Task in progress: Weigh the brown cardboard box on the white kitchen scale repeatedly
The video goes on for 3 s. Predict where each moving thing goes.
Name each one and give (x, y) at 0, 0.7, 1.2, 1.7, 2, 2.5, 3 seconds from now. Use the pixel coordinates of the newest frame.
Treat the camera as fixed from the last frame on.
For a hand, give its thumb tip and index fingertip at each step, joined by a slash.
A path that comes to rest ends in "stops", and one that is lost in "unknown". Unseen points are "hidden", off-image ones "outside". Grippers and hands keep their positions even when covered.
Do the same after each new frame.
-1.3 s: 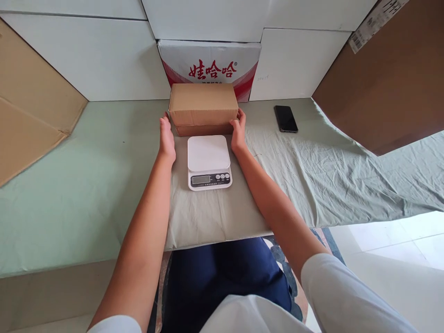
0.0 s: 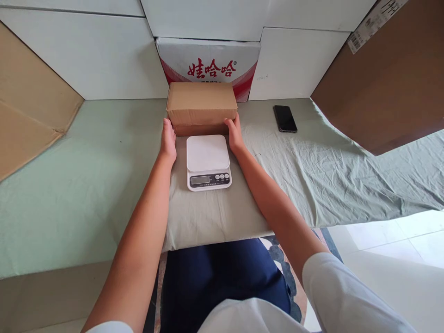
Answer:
small brown cardboard box: (202, 108) (197, 93) (199, 123) (205, 134) stops
left hand: (162, 116)/(171, 113) (150, 108)/(162, 99) (149, 167)/(163, 134) (154, 176)/(168, 144) (156, 177)/(169, 145) (157, 177)/(168, 144) (156, 175)/(166, 143)
right hand: (226, 114)/(225, 108) (227, 104)/(228, 91) (234, 150)/(236, 124) (234, 158)/(237, 141) (235, 157)/(238, 141) (235, 157)/(238, 140) (238, 155)/(241, 136)

